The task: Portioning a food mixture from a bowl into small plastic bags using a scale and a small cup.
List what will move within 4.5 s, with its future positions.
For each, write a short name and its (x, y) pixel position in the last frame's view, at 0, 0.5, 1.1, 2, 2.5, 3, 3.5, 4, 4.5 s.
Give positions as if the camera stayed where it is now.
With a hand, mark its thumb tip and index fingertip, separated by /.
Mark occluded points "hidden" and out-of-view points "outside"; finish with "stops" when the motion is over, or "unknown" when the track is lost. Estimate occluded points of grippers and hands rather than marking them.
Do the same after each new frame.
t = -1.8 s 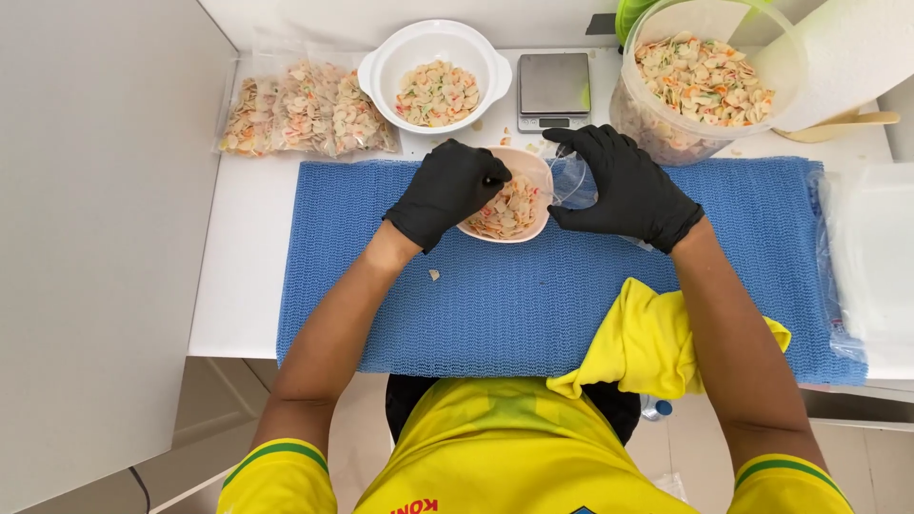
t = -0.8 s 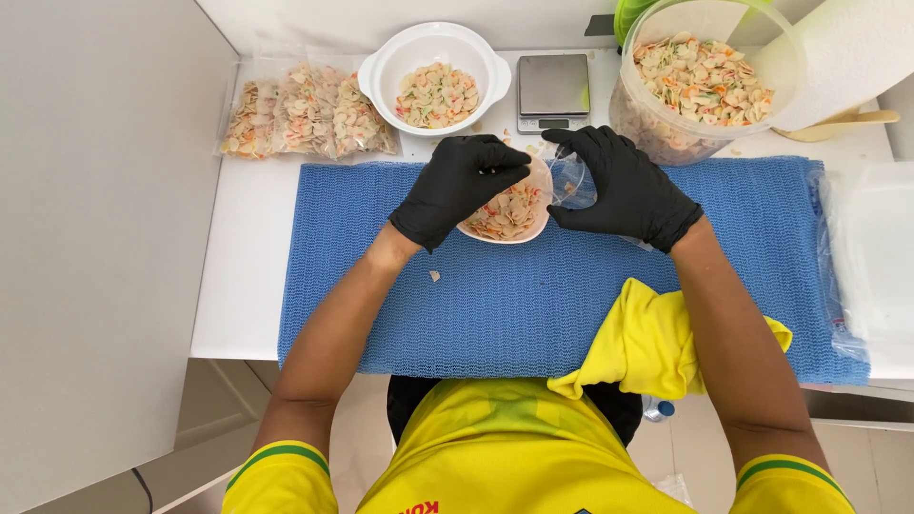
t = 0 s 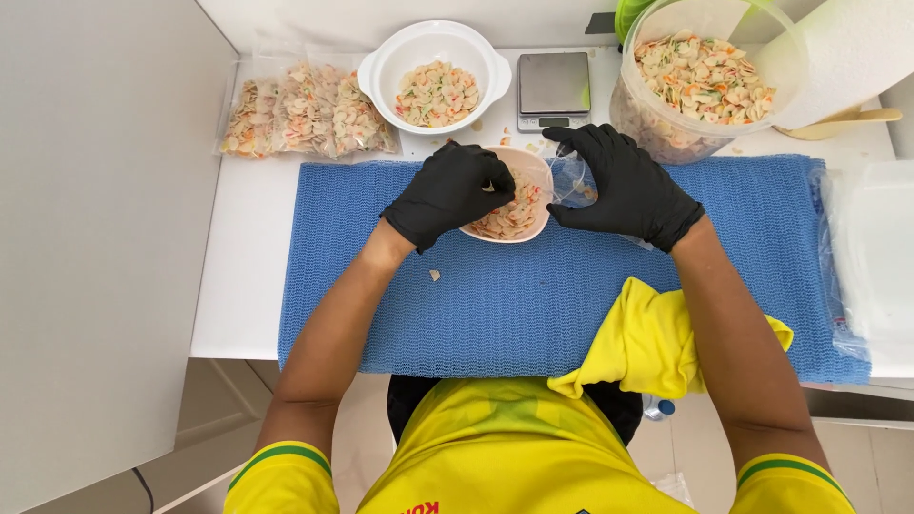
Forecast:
small clear plastic bag: (578, 187) (580, 187) (579, 187) (579, 186) (578, 186) (629, 164) (579, 189) stops
left hand: (512, 194)/(510, 190) (508, 191)/(504, 175) (511, 185)/(514, 167) (506, 195)/(503, 193) (535, 170)/(548, 155) (525, 147)/(520, 103) (500, 195)/(501, 193) (518, 145)/(525, 138) (502, 192)/(500, 187)
right hand: (542, 212)/(549, 135) (542, 214)/(551, 137) (538, 215)/(553, 129) (542, 211)/(550, 135) (543, 211)/(549, 133) (610, 157)/(615, 86) (546, 217)/(547, 133) stops

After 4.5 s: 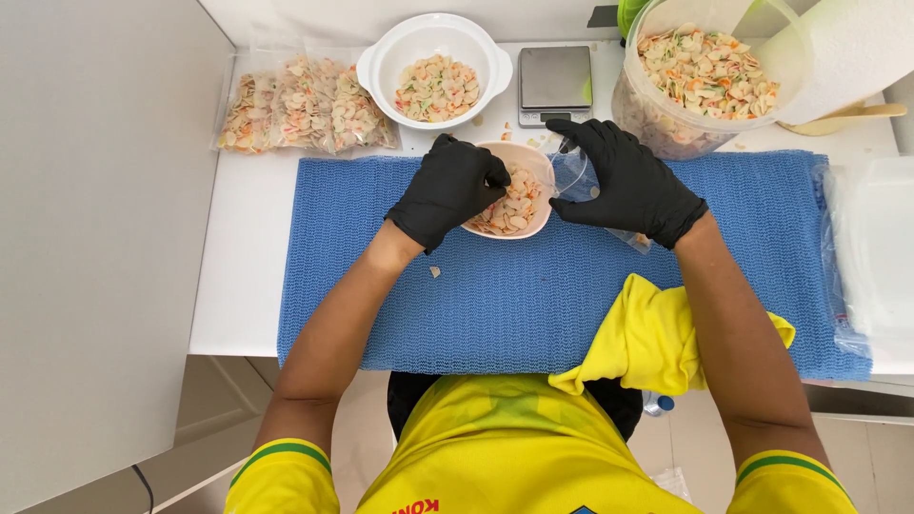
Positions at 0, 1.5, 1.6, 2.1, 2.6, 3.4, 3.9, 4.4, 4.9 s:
left hand: (503, 188)/(501, 182) (529, 144)/(541, 119) (511, 152)/(516, 138) (498, 189)/(498, 178) (508, 170)/(512, 161) (505, 199)/(509, 193) (515, 152)/(521, 137) (503, 184)/(511, 169) (545, 150)/(550, 132)

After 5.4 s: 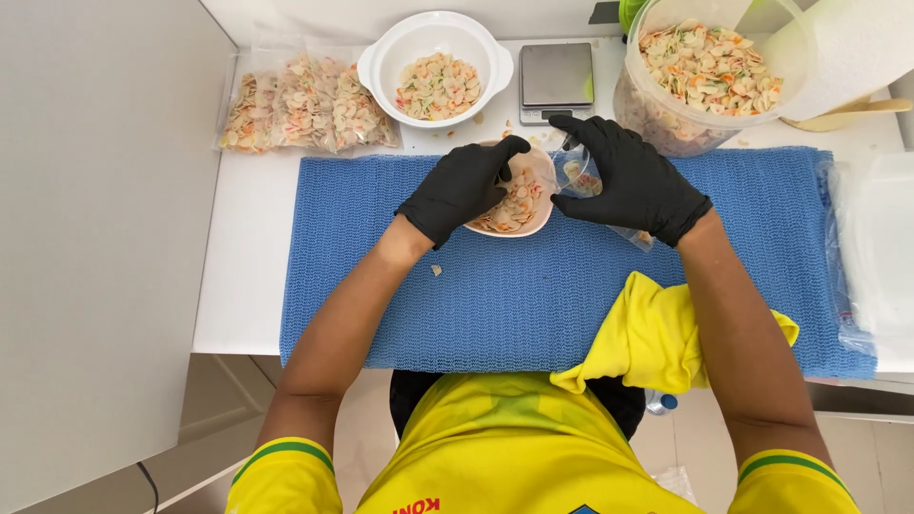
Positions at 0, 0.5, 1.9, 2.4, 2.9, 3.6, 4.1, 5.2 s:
small clear plastic bag: (584, 178) (582, 179) (582, 178) (582, 178) (581, 178) (583, 177) (643, 147) (585, 183)
left hand: (500, 190)/(524, 150) (525, 144)/(533, 112) (509, 160)/(517, 143) (508, 170)/(513, 163) (518, 196)/(519, 180) (542, 154)/(556, 124) (521, 139)/(519, 94) (512, 167)/(520, 153)
right hand: (549, 206)/(552, 119) (547, 205)/(551, 121) (545, 204)/(551, 120) (548, 207)/(552, 122) (546, 206)/(553, 120) (548, 206)/(552, 120) (622, 146)/(638, 64) (546, 210)/(549, 123)

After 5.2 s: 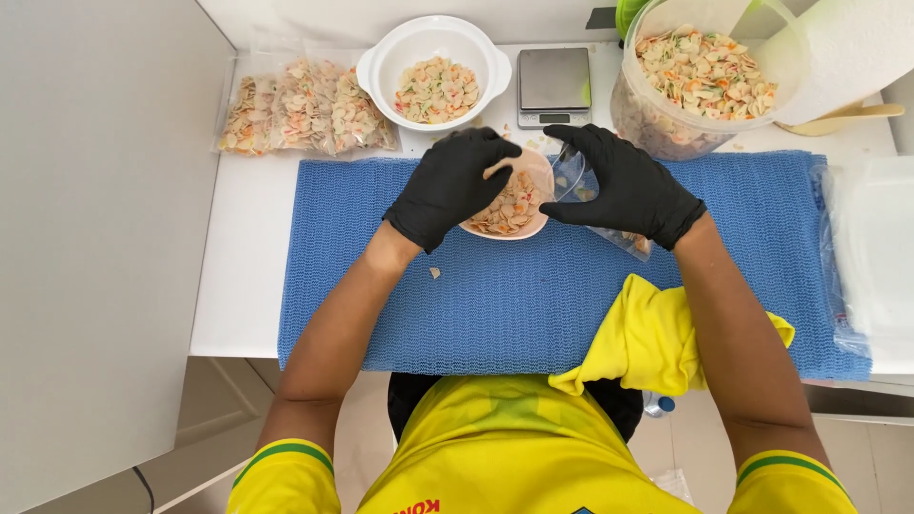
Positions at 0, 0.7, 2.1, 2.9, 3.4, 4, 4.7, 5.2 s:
left hand: (510, 170)/(518, 156) (526, 156)/(532, 138) (533, 140)/(534, 110) (514, 220)/(514, 187) (510, 189)/(517, 180) (518, 185)/(517, 178) (509, 185)/(513, 181) (504, 205)/(508, 189)

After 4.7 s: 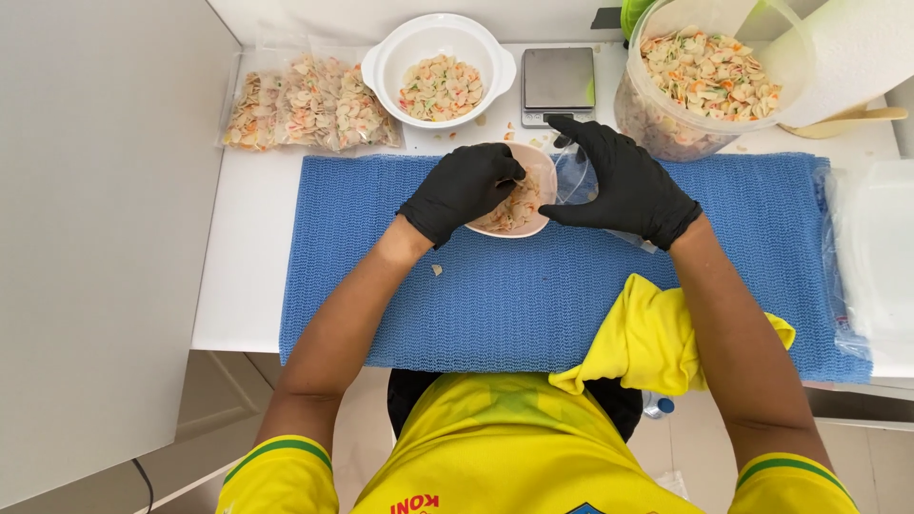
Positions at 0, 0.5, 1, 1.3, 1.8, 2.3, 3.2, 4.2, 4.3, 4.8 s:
left hand: (513, 184)/(517, 180) (508, 204)/(512, 188) (501, 185)/(512, 167) (544, 161)/(558, 144) (511, 193)/(520, 180) (525, 183)/(527, 173) (513, 199)/(514, 190) (508, 198)/(517, 187) (509, 196)/(520, 189) (516, 163)/(520, 161)
right hand: (543, 214)/(552, 121) (548, 208)/(548, 125) (547, 206)/(548, 123) (545, 205)/(548, 124) (541, 194)/(552, 112) stops

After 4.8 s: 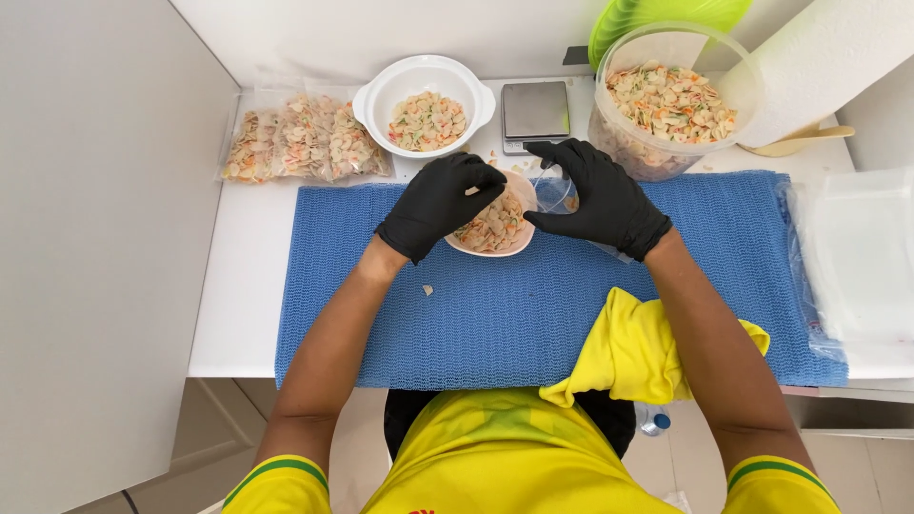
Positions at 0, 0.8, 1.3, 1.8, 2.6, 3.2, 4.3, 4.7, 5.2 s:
left hand: (497, 187)/(502, 185) (489, 210)/(498, 202) (493, 177)/(507, 156) (490, 203)/(495, 192) (491, 223)/(498, 211) (526, 176)/(539, 167) (500, 168)/(504, 151) (492, 205)/(493, 195) (505, 161)/(509, 145)

